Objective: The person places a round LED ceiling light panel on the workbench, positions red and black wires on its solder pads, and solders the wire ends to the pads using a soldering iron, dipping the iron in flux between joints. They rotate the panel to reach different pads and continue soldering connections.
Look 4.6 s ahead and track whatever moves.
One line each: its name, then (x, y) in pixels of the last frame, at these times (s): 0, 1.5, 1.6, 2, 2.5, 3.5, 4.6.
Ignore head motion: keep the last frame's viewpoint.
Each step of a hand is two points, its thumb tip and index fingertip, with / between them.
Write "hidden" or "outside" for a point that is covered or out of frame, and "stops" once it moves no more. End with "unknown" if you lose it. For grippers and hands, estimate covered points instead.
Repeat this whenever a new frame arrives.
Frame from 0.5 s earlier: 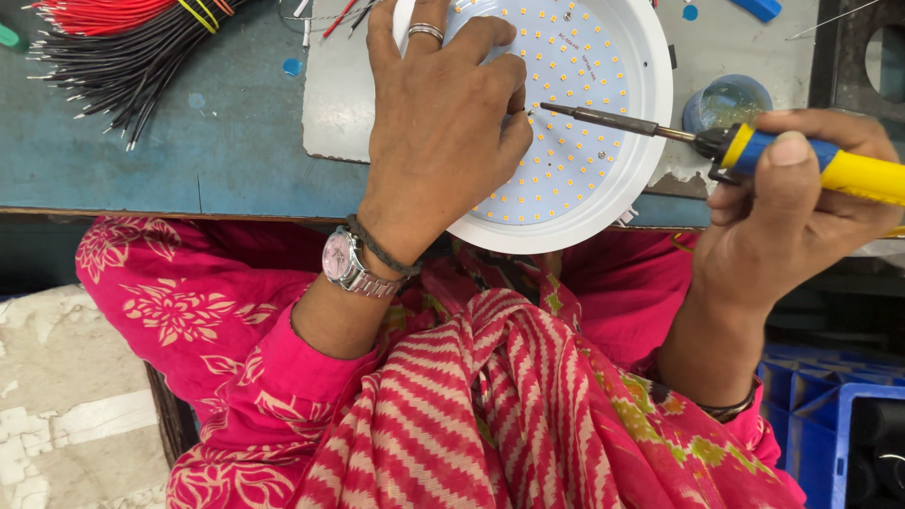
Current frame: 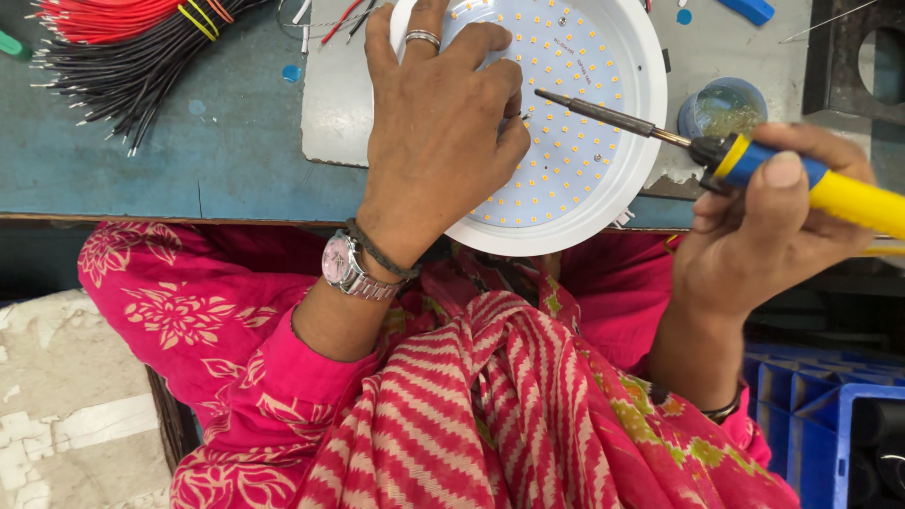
round white LED light panel: (529, 115) (529, 115) (529, 115) (529, 115) (518, 108) (489, 173) (491, 170)
yellow and blue soldering iron: (744, 161) (745, 117) (745, 117) (742, 118) (764, 123) (784, 128) (769, 118)
right hand: (793, 161)/(775, 151) (771, 152)/(778, 108) (768, 154)/(777, 108) (759, 156)/(767, 113) (784, 170)/(786, 120) (801, 170)/(810, 128) (779, 159)/(786, 116)

